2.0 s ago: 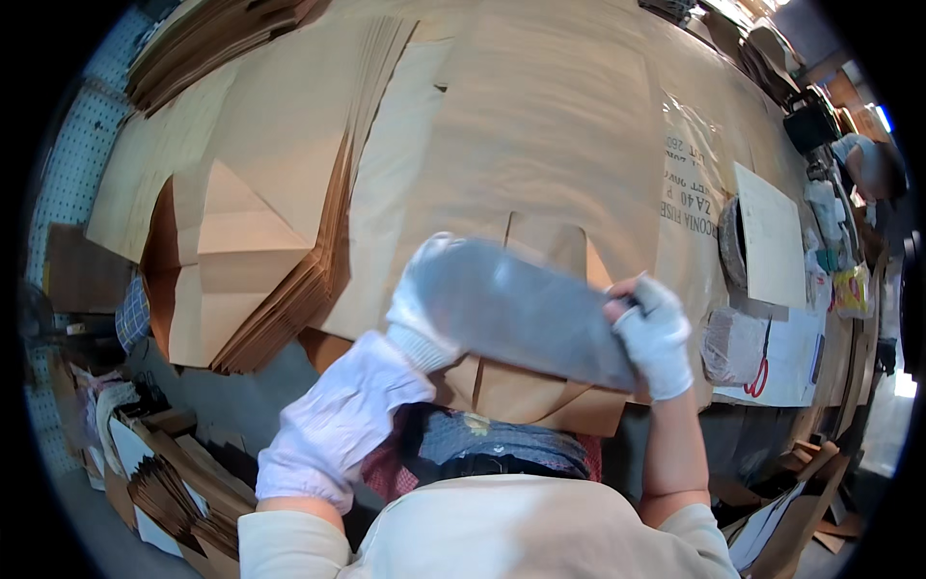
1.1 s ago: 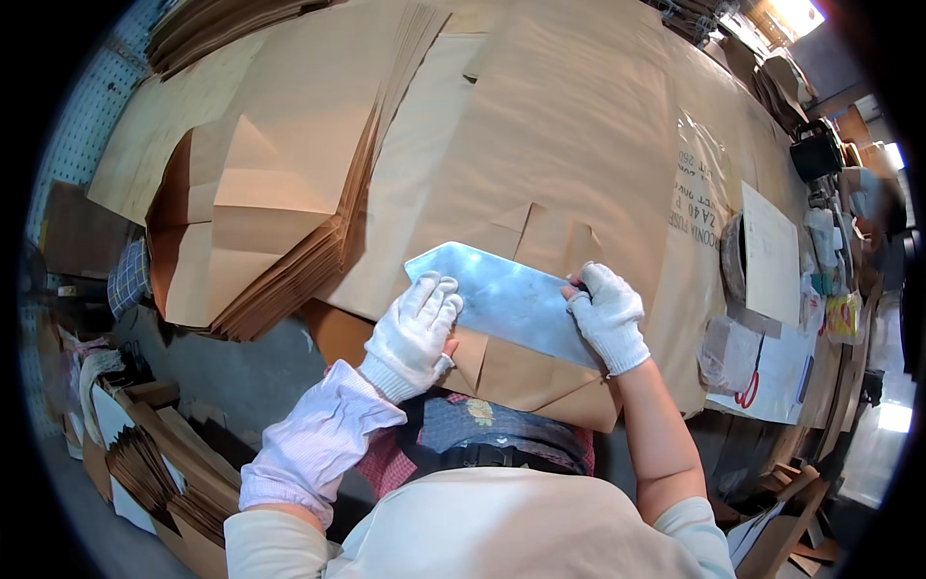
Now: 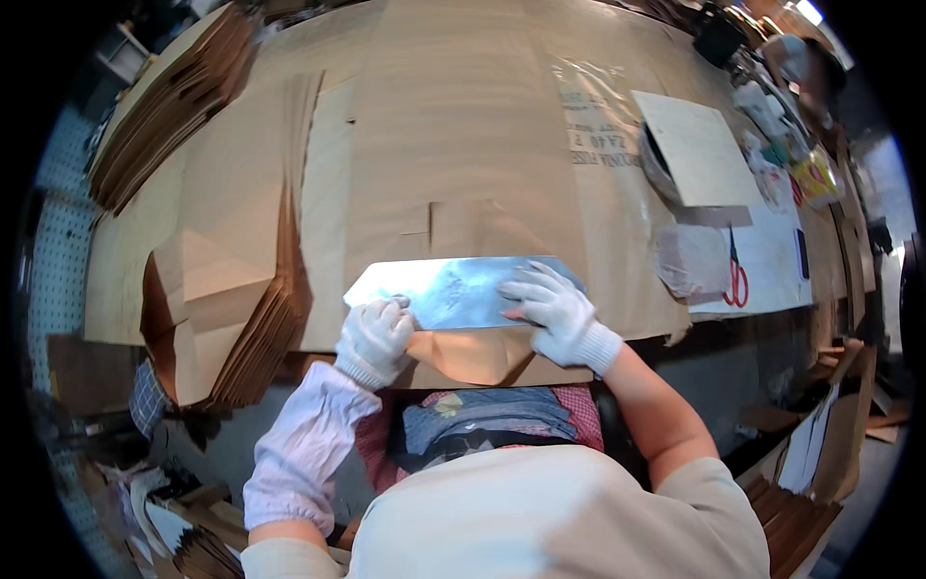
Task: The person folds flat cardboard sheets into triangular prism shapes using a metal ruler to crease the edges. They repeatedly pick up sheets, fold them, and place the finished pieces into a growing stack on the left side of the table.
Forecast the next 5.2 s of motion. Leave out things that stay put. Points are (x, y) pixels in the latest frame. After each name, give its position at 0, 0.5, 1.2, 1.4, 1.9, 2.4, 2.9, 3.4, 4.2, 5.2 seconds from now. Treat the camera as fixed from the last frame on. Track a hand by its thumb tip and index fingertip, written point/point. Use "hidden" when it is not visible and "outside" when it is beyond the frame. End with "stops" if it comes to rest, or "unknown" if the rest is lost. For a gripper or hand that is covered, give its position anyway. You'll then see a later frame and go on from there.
flat metal ruler plate: (463, 292) (470, 266) (376, 289) (461, 296) (565, 180) stops
brown cardboard sheet: (460, 181) (465, 173) (470, 171) (462, 169) (424, 179) (218, 232) (239, 212) stops
brown cardboard sheet: hidden (483, 362) (483, 362) (483, 362) (483, 362) (483, 362) (459, 196) (465, 200) (463, 199) (453, 168)
left hand: (406, 340)/(410, 322) (420, 293)/(394, 236) (453, 313)/(456, 261) (385, 314)/(360, 285) (353, 277)/(352, 279) (150, 323)/(150, 325) (174, 375)/(162, 342) (374, 308)/(372, 274) (342, 322)/(368, 292) (361, 264)/(349, 278)
right hand: (531, 319)/(520, 309) (523, 288)/(552, 252) (511, 311)/(518, 250) (537, 291)/(553, 246) (577, 295)/(579, 283) (269, 273)/(267, 266) (569, 310)/(593, 269) (590, 286)/(600, 277) (582, 305)/(582, 289) (519, 279)/(524, 225)

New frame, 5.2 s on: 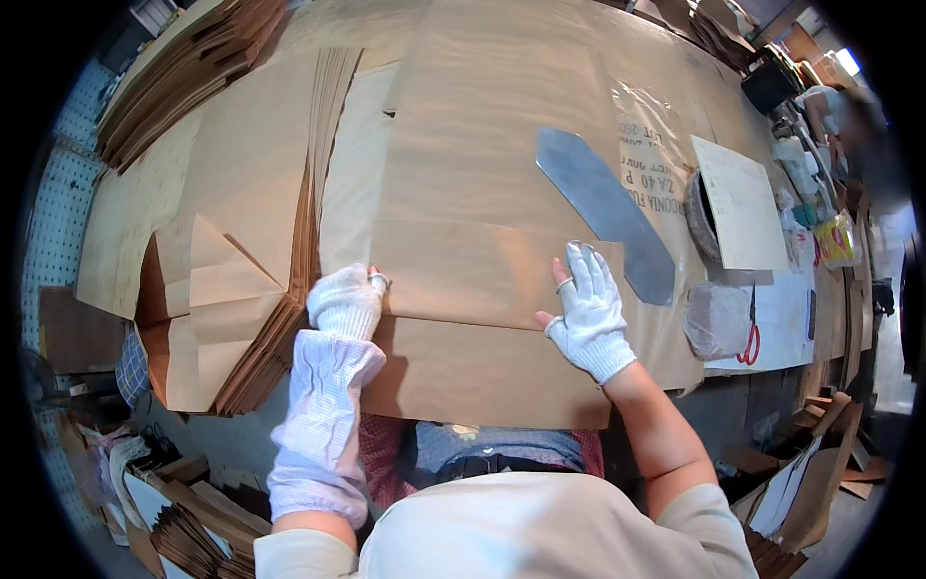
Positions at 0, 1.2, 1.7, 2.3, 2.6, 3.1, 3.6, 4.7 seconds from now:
flat metal ruler plate: (606, 213) (606, 213) (606, 213) (606, 213) (606, 213) (606, 213) (606, 213) (488, 329)
brown cardboard sheet: (495, 188) (506, 192) (528, 211) (508, 198) (502, 209) (498, 205) (484, 207) (484, 208)
left hand: (376, 273)/(360, 284) (456, 310)/(441, 254) (439, 340)/(440, 322) (521, 364)/(529, 332) (510, 293)/(513, 245) (456, 320)/(460, 270) (430, 350)/(417, 286) (413, 371)/(383, 313)
right hand: (544, 315)/(559, 260) (503, 343)/(514, 273) (634, 385)/(606, 335) (571, 351)/(581, 299) (552, 349)/(570, 296) (550, 351)/(572, 298) (518, 310)/(542, 255) (561, 307)/(567, 303)

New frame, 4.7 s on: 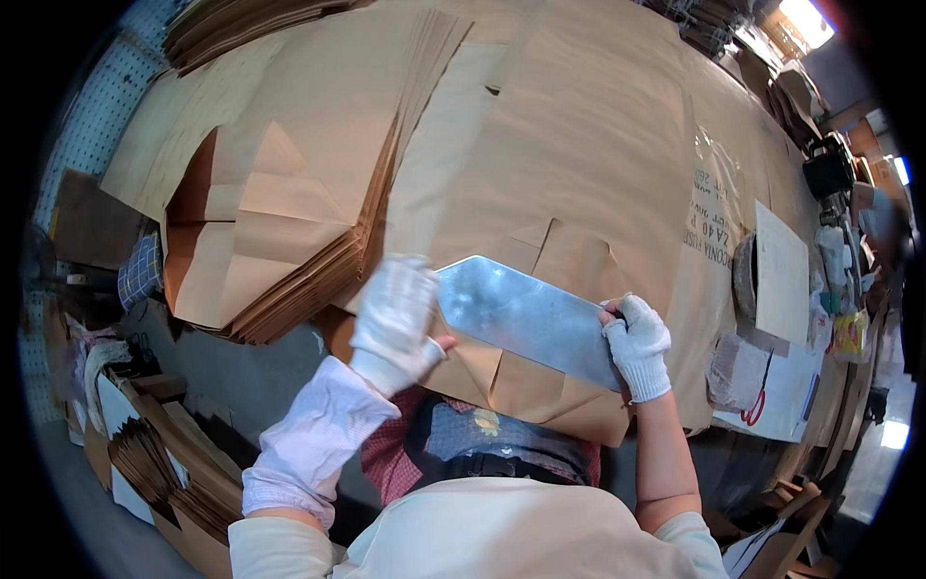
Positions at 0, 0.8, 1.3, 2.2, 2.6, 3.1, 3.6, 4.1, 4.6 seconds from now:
flat metal ruler plate: (530, 321) (536, 320) (527, 308) (430, 273) (515, 311) (648, 240) stops
brown cardboard sheet: (567, 203) (582, 204) (566, 194) (572, 205) (566, 189) (532, 182) (287, 108) (318, 121) (318, 121)
brown cardboard sheet: (519, 377) (519, 377) (519, 377) (519, 377) (519, 377) (519, 377) (519, 377) (551, 211) (592, 241)
left hand: (450, 342)/(437, 276) (438, 353)/(466, 306) (456, 325)/(462, 321) (493, 353)/(530, 298) (445, 297)/(434, 250) (424, 258)/(421, 261) (161, 182)/(164, 180) (144, 240)/(136, 216) (444, 289)/(462, 259)
right hand: (605, 318)/(612, 316) (534, 362)/(561, 304) (579, 380)/(591, 364) (568, 358)/(586, 316) (598, 342)/(619, 318) (623, 353)/(633, 330) (355, 184)/(348, 162) (522, 331)/(539, 287) (636, 357)/(648, 349)

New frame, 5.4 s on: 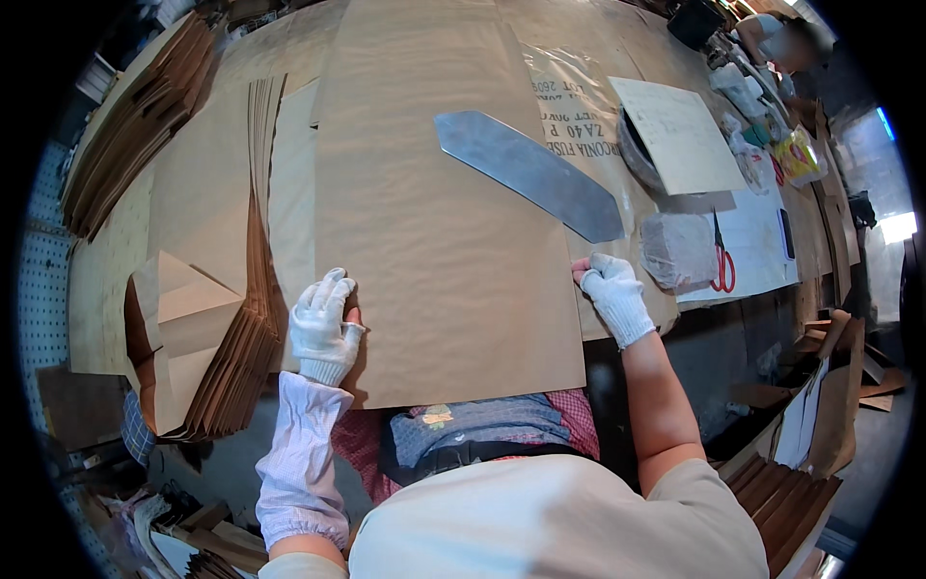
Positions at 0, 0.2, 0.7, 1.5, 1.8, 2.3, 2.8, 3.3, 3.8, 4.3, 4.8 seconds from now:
brown cardboard sheet: (437, 210) (436, 211) (425, 176) (422, 167) (422, 178) (414, 165) (414, 166) (434, 191) (428, 183) (436, 182) (414, 190)
left hand: (350, 315)/(350, 282) (350, 317)/(351, 284) (323, 311)/(320, 316) (349, 288)/(338, 247) (409, 312)/(395, 241) (396, 259)/(377, 219) (372, 223)/(371, 178) (456, 355)/(455, 337) (463, 320)/(465, 286) (459, 272)/(446, 230) (373, 330)/(360, 281)
right hand: (577, 274)/(572, 272) (575, 273)/(573, 268) (562, 274)/(573, 282) (484, 286)/(484, 224) (477, 287)/(479, 227) (526, 301)/(532, 244) (438, 341)/(429, 326) (610, 296)/(560, 264) (510, 316)/(516, 258) (516, 321)/(523, 265) (469, 290)/(477, 228)

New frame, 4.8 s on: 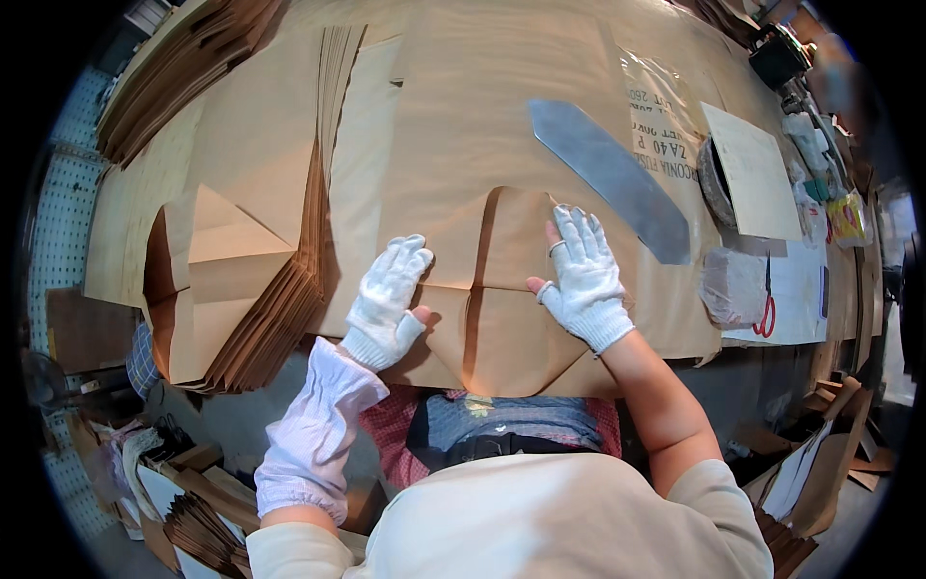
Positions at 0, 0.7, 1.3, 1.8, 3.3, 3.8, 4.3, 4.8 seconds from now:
flat metal ruler plate: (611, 177) (598, 173) (487, 293) (503, 288) (499, 274) (498, 282) (498, 290) (616, 177)
brown cardboard sheet: (499, 171) (497, 163) (491, 165) (525, 164) (510, 163) (514, 154) (507, 155) (464, 167)
left hand: (432, 308)/(424, 253) (490, 307)/(485, 229) (429, 345)/(420, 292) (421, 344)/(426, 294) (443, 314)/(436, 300) (457, 288)/(463, 243) (420, 281)/(407, 248) (378, 273)/(373, 271)
right hand: (532, 283)/(553, 222) (639, 204)/(666, 195) (560, 263)/(569, 262) (519, 305)/(528, 260) (564, 329)/(586, 304) (564, 285)/(568, 253) (573, 293)/(598, 262) (607, 287)/(611, 263)

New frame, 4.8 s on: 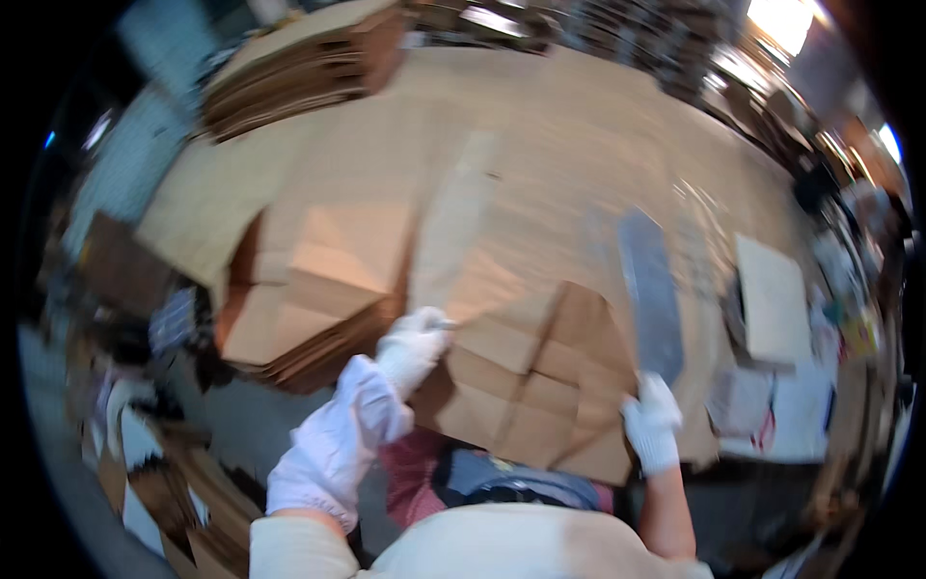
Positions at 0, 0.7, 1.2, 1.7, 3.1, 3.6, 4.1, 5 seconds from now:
brown cardboard sheet: (543, 261) (360, 214) (371, 198) stops
brown cardboard sheet: (539, 433) (539, 433) (576, 288) (578, 291) (579, 256) (587, 257) (595, 255) (588, 270)
left hand: (448, 328)/(444, 326) (257, 288)/(248, 280) (423, 350)/(431, 313) (445, 346)/(467, 325) (558, 387)/(587, 333) (548, 320)/(545, 270) (543, 341)/(544, 289) (612, 417)/(628, 389)
right hand: (635, 388)/(643, 368) (398, 310)/(396, 293) (641, 408)/(665, 389) (650, 399)/(651, 393) (545, 359)/(561, 307) (624, 387)/(654, 344) (562, 380)/(577, 343) (666, 399)/(650, 363)

